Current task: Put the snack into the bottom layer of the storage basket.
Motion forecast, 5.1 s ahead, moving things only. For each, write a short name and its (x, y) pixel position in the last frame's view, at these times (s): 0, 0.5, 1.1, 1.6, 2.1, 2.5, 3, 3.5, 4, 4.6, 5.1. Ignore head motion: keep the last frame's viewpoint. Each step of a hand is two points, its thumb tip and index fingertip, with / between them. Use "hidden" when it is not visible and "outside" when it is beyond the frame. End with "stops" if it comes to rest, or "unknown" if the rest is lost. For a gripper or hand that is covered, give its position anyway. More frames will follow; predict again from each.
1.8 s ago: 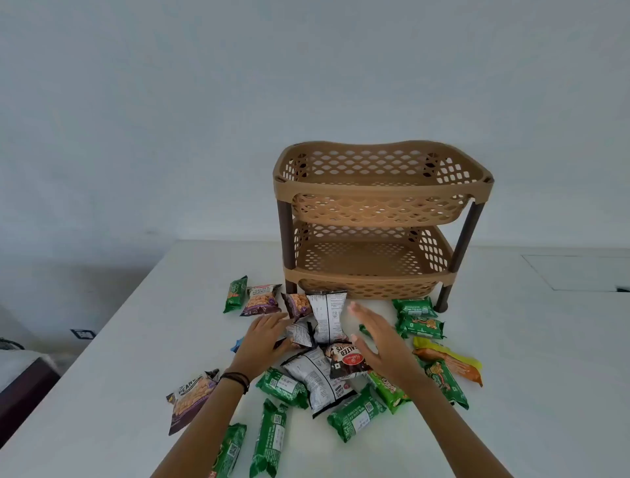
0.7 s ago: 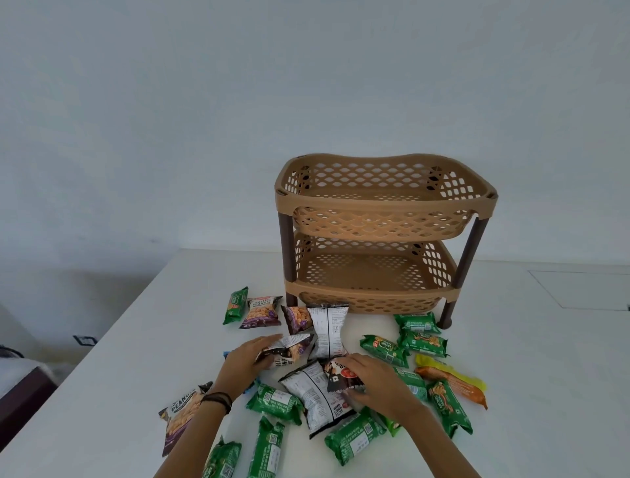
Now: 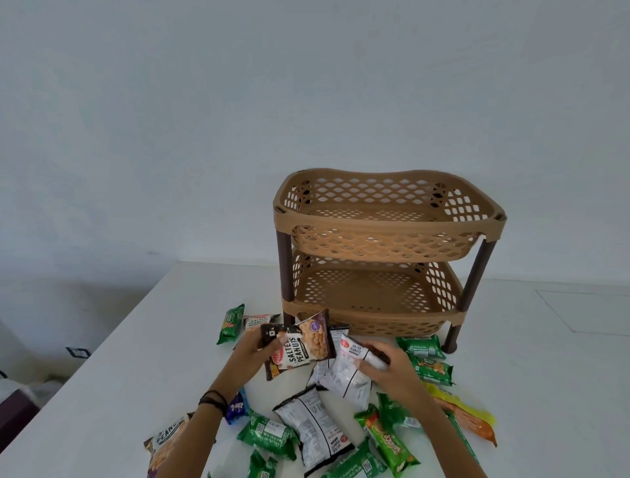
black salted peanuts packet: (299, 345) (332, 287) (335, 298) stops
black salted peanuts packet: (354, 370) (400, 314) (413, 286) (399, 287) (376, 293) (388, 301) stops
peanut packet with white back: (330, 360) (330, 360) (330, 360) (330, 360) (330, 360) (330, 360) (330, 360) (337, 360) (338, 362) (351, 328) (352, 284)
small green biscuit packet: (384, 374) (384, 374) (384, 374) (384, 374) (384, 374) (384, 374) (380, 371) (378, 371) (382, 359) (411, 286) (412, 297)
left hand: (283, 337)/(284, 341) (319, 274)/(320, 282) (328, 279)/(323, 277) (328, 293)/(325, 276) (312, 309)/(317, 294) (304, 335)/(301, 320) (312, 352)/(313, 347) (338, 359)/(328, 347) (344, 367)/(337, 347) (353, 334)/(348, 314) (352, 291)/(347, 271)
right hand: (353, 359)/(352, 343) (414, 302)/(413, 295) (425, 271)/(430, 269) (402, 287)/(407, 273) (374, 294)/(375, 285) (382, 326)/(370, 319) (385, 375)/(375, 355) (386, 385)/(379, 354) (385, 373)/(377, 342) (408, 290)/(413, 274) (417, 299)/(416, 288)

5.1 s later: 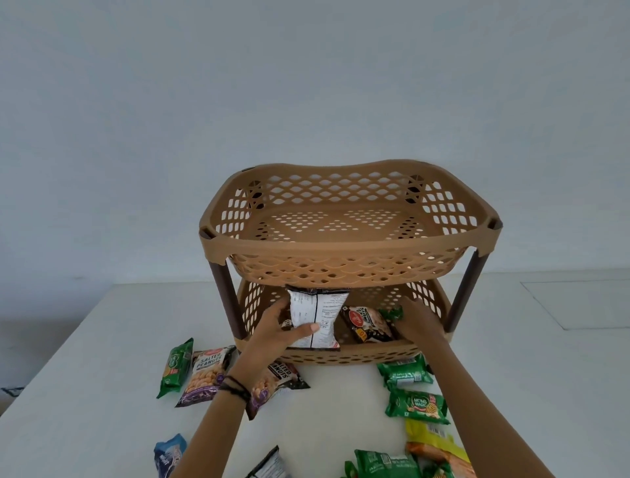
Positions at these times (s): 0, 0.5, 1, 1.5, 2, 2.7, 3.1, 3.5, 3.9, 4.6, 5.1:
peanut packet with white back: (316, 317) (312, 310) (308, 304) (305, 298) stops
small green biscuit packet: (386, 465) (386, 465) (386, 465) (386, 465) (386, 465) (386, 465) (396, 468) (372, 458) (347, 423) (349, 326) (361, 300)
small green biscuit packet: (417, 405) (417, 405) (417, 405) (417, 405) (417, 405) (417, 405) (410, 415) (409, 410) (403, 409) (395, 374) (396, 298)
left hand: (317, 325)/(310, 298) (308, 293)/(309, 297) (313, 295)/(309, 297) (313, 311)/(308, 291) (314, 360)/(312, 339) (392, 477)/(393, 441) outside/(392, 450) (367, 473)/(371, 438) (344, 435)/(350, 409) (339, 332)/(345, 312) (361, 289)/(357, 282)
right hand: (397, 316)/(395, 301) (400, 308)/(396, 303) (400, 306)/(396, 302) (404, 299)/(397, 298) (399, 319)/(393, 317) (424, 422)/(420, 388) (420, 443)/(422, 401) (422, 420)/(421, 387) (414, 418)/(409, 385) (392, 382)/(397, 359) (394, 295)/(404, 287)

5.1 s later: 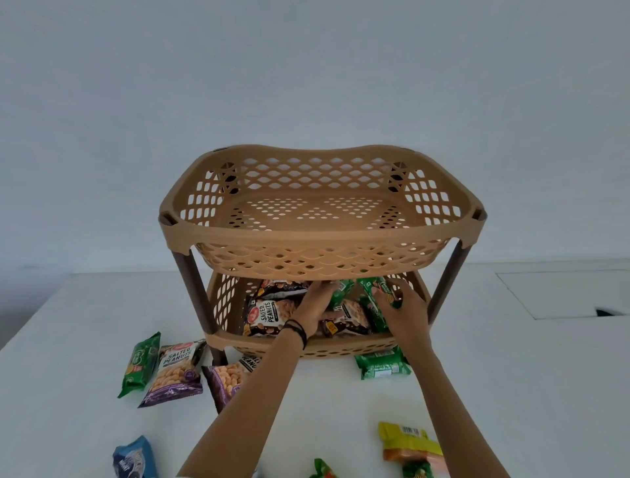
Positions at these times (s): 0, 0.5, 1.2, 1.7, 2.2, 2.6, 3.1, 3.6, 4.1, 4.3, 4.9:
small green biscuit packet: (341, 291) (337, 292) (332, 294) (320, 288) stops
small green biscuit packet: (376, 290) (363, 293) (348, 293) (343, 286) stops
small green biscuit packet: (383, 365) (383, 365) (383, 365) (383, 365) (383, 365) (382, 384) (376, 399) (384, 323) (377, 277) (378, 276) (364, 285)
left hand: (340, 280)/(337, 273) (328, 282)/(330, 286) (323, 291)/(317, 284) (310, 303)/(311, 297) (288, 335)/(290, 318) (289, 341)/(288, 319) (289, 341)/(288, 320) (291, 340)/(289, 319) (287, 337)/(292, 323) (289, 344)/(294, 322) (289, 347)/(294, 322)
right hand: (374, 287)/(384, 278) (359, 278)/(363, 272) (353, 282)/(348, 272) (401, 311)/(393, 290) (394, 387)/(382, 359) (398, 398)/(392, 366) (388, 421)/(382, 391) (377, 346)/(392, 321) (368, 282)/(385, 276) (370, 283)/(384, 277) (372, 265)/(369, 255)

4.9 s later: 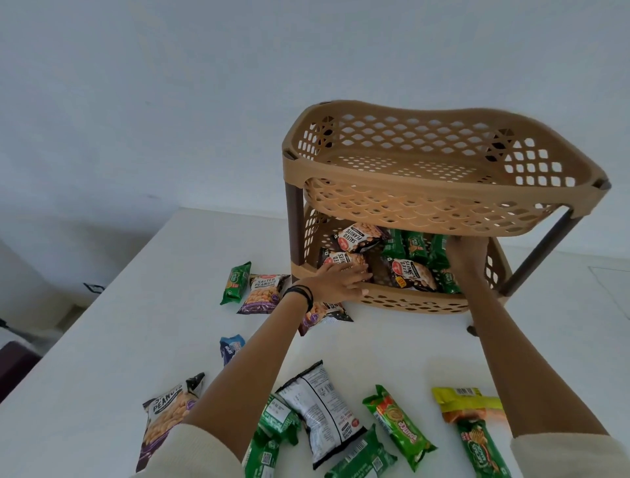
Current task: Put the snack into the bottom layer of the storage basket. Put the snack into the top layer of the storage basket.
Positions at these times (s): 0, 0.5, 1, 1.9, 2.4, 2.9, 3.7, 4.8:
large peanut packet with white back: (321, 412) (321, 412) (325, 414) (323, 409) (316, 331) (338, 183) (367, 153) hidden
lime green biscuit packet: (400, 427) (400, 427) (400, 427) (403, 394) (428, 275) (423, 135) hidden (415, 210)
left hand: (365, 289)/(369, 271) (361, 303)/(374, 291) (323, 382)/(310, 357) (327, 395)/(320, 352) (314, 318)/(315, 286) (328, 186)/(323, 147) (353, 138)/(369, 127) (372, 154)/(365, 171)
right hand: (453, 231)/(452, 220) (434, 294)/(419, 277) (404, 385)/(395, 365) (402, 410)/(402, 382) (423, 294)/(427, 255) (419, 144)/(427, 117) (420, 174)/(414, 177) (427, 134)/(426, 176)

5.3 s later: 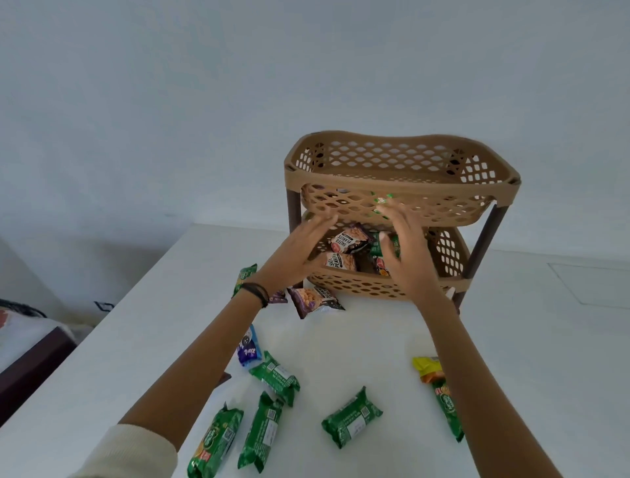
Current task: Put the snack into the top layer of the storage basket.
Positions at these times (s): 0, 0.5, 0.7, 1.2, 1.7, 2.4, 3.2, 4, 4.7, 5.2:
green biscuit packet with white label: (275, 377) (275, 377) (282, 382) (292, 360) (322, 307) (389, 170) (415, 185) (411, 206) stops
green biscuit packet with white label: (351, 417) (351, 417) (348, 417) (351, 410) (384, 329) (467, 139) (444, 178) (453, 204) stops
left hand: (332, 252)/(334, 219) (280, 386)/(296, 369) (274, 390)/(291, 367) (295, 371)/(301, 347) (328, 314)/(333, 286) (391, 160)/(388, 136) (418, 180)/(401, 185) (425, 159)/(422, 166) (286, 233)/(297, 222) (224, 324)/(228, 306)
right hand: (383, 232)/(377, 209) (348, 385)/(336, 373) (356, 425)/(339, 401) (368, 416)/(348, 390) (393, 342)/(382, 316) (461, 158)/(479, 133) (449, 183)/(456, 173) (467, 168)/(465, 179) (426, 215)/(423, 191) (321, 286)/(307, 269)

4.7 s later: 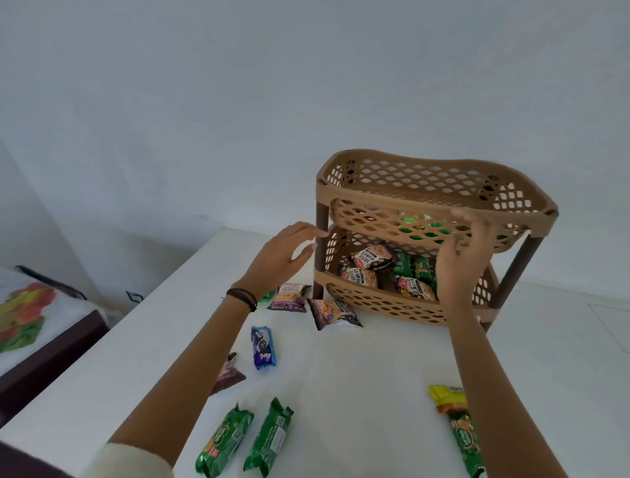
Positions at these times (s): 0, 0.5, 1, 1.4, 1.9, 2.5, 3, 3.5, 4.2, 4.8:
large purple peanut packet: (227, 374) (227, 374) (212, 377) (209, 378) (224, 344) (272, 224) (334, 126) (383, 127) (402, 174) (389, 177)
blue cookie packet: (263, 347) (263, 347) (263, 347) (259, 345) (288, 348) (343, 245) (396, 139) (408, 169) (419, 177) (408, 190)
left hand: (312, 244)/(324, 234) (244, 326)/(249, 309) (226, 374)/(229, 352) (221, 391)/(226, 354) (227, 347)/(234, 324) (274, 241)/(274, 213) (335, 154)/(340, 123) (385, 139)/(390, 123) (400, 191)/(402, 180) (387, 194)/(389, 186)
right hand: (454, 239)/(452, 214) (341, 299)/(329, 281) (269, 345)/(266, 327) (260, 360)/(261, 349) (297, 359)/(291, 354) (345, 264)/(353, 260) (392, 154)/(414, 112) (405, 178)/(415, 165) (423, 189)/(426, 179) (415, 203)/(411, 198)

